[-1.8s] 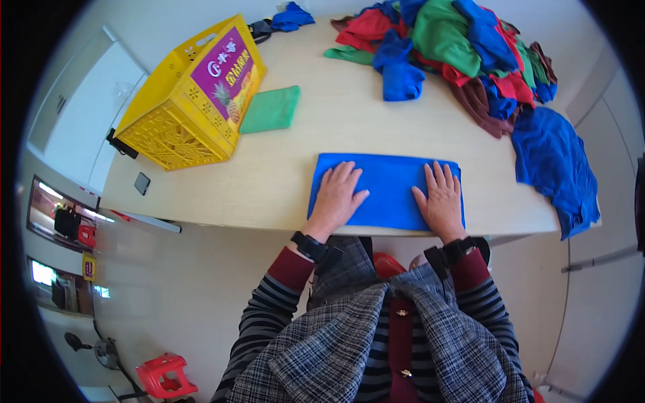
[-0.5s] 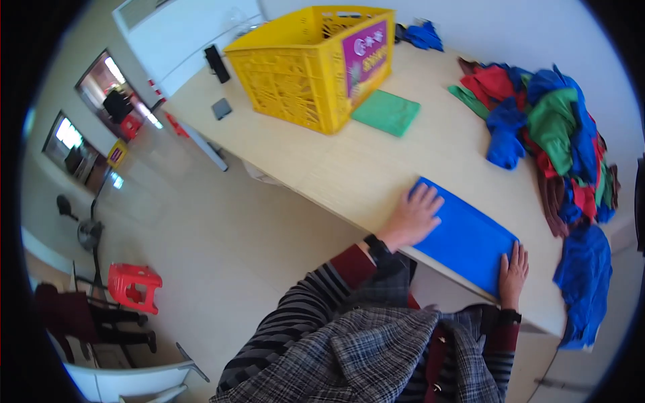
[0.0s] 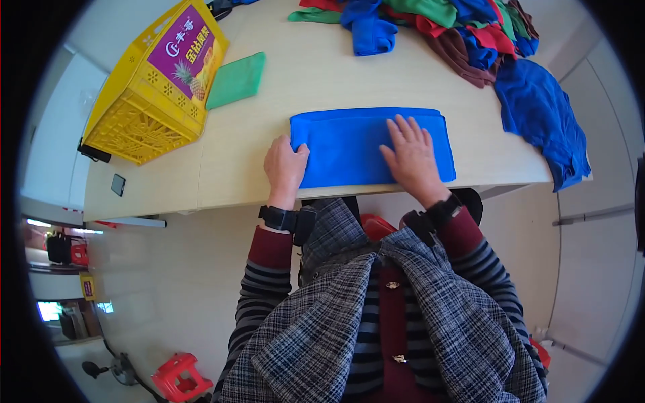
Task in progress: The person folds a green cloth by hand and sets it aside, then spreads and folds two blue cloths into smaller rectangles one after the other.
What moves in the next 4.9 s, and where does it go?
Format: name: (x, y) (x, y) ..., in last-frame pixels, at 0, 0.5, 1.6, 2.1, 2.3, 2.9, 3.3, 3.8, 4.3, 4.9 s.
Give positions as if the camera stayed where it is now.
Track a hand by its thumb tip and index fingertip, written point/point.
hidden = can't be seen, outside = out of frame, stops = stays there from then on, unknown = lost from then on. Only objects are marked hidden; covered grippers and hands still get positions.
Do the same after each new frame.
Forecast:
blue cloth: (367, 148) (357, 149) (392, 141) (382, 136) (382, 136) (380, 141) (380, 143) (379, 140) (388, 134) (385, 134)
left hand: (303, 144)/(290, 143) (288, 130)/(294, 122) (384, 119)/(373, 123) (372, 154)/(369, 127) (370, 155)/(368, 127) (358, 129)/(354, 109) (354, 154)/(339, 142) (391, 145)/(379, 116) (379, 139)/(367, 113) (377, 154)/(367, 125)
right hand: (386, 146)/(393, 119) (350, 155)/(353, 129) (367, 205)/(357, 182) (379, 211)/(370, 187) (369, 162)/(371, 134) (393, 150)/(395, 130) (396, 144)/(398, 130) (380, 147)/(391, 116) (396, 139)/(396, 113) (378, 131)/(382, 106)

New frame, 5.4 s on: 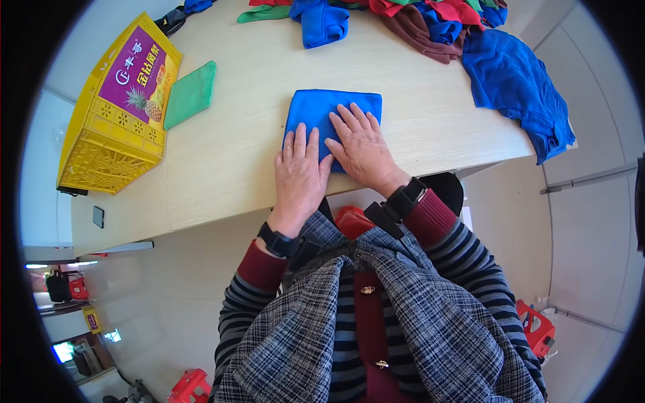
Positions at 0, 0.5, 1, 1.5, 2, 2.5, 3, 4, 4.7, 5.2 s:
blue cloth: (332, 131) (333, 135) (333, 133) (333, 133) (333, 133) (333, 133) (325, 131) (319, 134) (323, 134) (326, 139)
left hand: (330, 158)/(314, 132) (345, 133)/(328, 106) unknown

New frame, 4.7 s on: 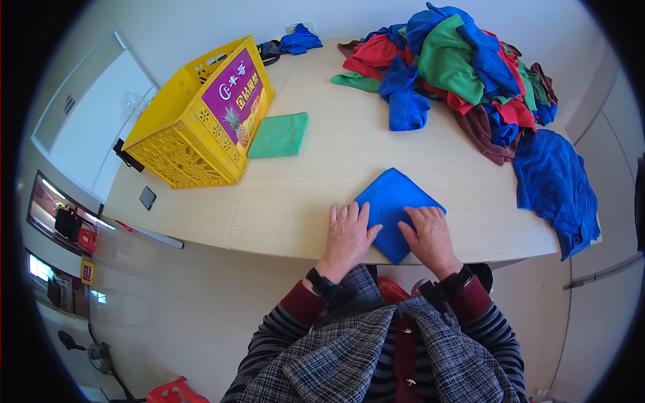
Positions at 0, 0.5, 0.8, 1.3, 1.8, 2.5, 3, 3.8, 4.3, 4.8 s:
blue cloth: (394, 214) (394, 218) (395, 217) (395, 217) (395, 217) (388, 223) (388, 223) (390, 221) (387, 219) (341, 255)
left hand: (377, 226)/(367, 204) (400, 224)/(389, 200) (408, 224)/(394, 194) (407, 221)/(394, 192) (417, 236)/(402, 202) (366, 202)/(354, 176) (375, 233)/(369, 204) (377, 241)/(369, 213) (378, 246)/(369, 216) (328, 264)/(338, 257)
right hand: (403, 227)/(409, 211) (398, 216)/(404, 195) (396, 218)/(402, 193) (398, 215)/(404, 191) (410, 215)/(417, 192) (399, 245)/(405, 224) (380, 224)/(387, 198) unknown

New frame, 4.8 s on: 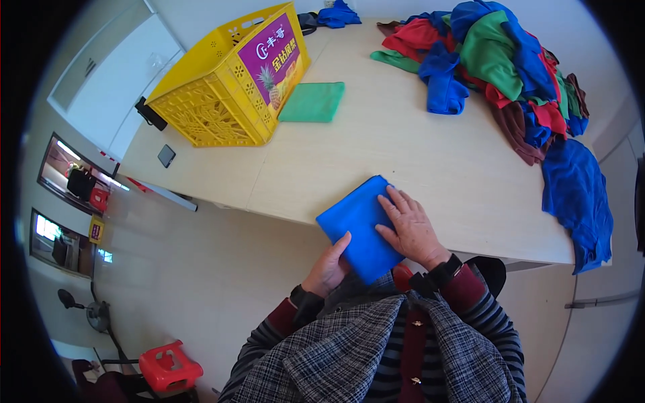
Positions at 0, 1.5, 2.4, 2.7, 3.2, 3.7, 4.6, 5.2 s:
blue cloth: (367, 228) (315, 93) stops
blue cloth: (442, 83) (442, 83) (447, 86) (454, 105) (430, 158) (402, 160) (431, 119) (430, 187)
left hand: (352, 236)/(362, 230) (300, 97)/(309, 104) (428, 98)/(425, 98) (432, 97)/(436, 100) (418, 142)/(427, 138) (244, 59)/(252, 56) (269, 91)/(276, 82) (275, 205)/(280, 204)
right hand: (382, 225)/(386, 194) (459, 227)/(468, 208) (456, 228)/(466, 210) (461, 224)/(468, 208) (444, 193)/(440, 186) (586, 168)/(581, 159) (620, 209)/(615, 195) (544, 281)/(539, 274)

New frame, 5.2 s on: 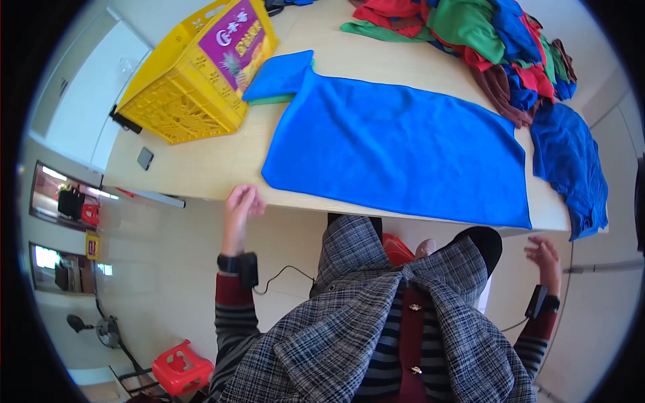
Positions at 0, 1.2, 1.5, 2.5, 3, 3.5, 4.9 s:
left hand: (251, 191)/(257, 189) (175, 49)/(189, 43) (319, 87)/(323, 92) (307, 174)/(307, 149) (306, 159)/(305, 136) (278, 91)/(279, 74) (321, 145)/(323, 123)
right hand: (540, 245)/(534, 237) (611, 128)/(602, 123) (514, 122)/(507, 119) (479, 159)/(483, 141) (490, 143)/(495, 135) (489, 144)/(499, 129) (488, 130)/(493, 113)

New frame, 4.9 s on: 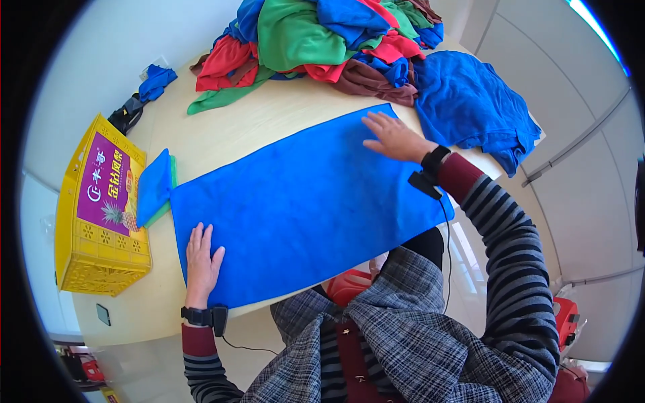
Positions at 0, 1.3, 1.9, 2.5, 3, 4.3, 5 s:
blue cloth: (302, 210) (302, 210) (302, 210) (292, 214) (308, 209) (286, 202) (287, 205)
left hand: (219, 250)/(210, 228) (222, 236)/(204, 213) (205, 248)/(188, 230) (203, 309)/(201, 316) (192, 305)/(195, 312) (275, 242)/(267, 241) (254, 242)/(250, 239)
right hand: (368, 139)/(366, 117) (399, 198)/(403, 170) unknown

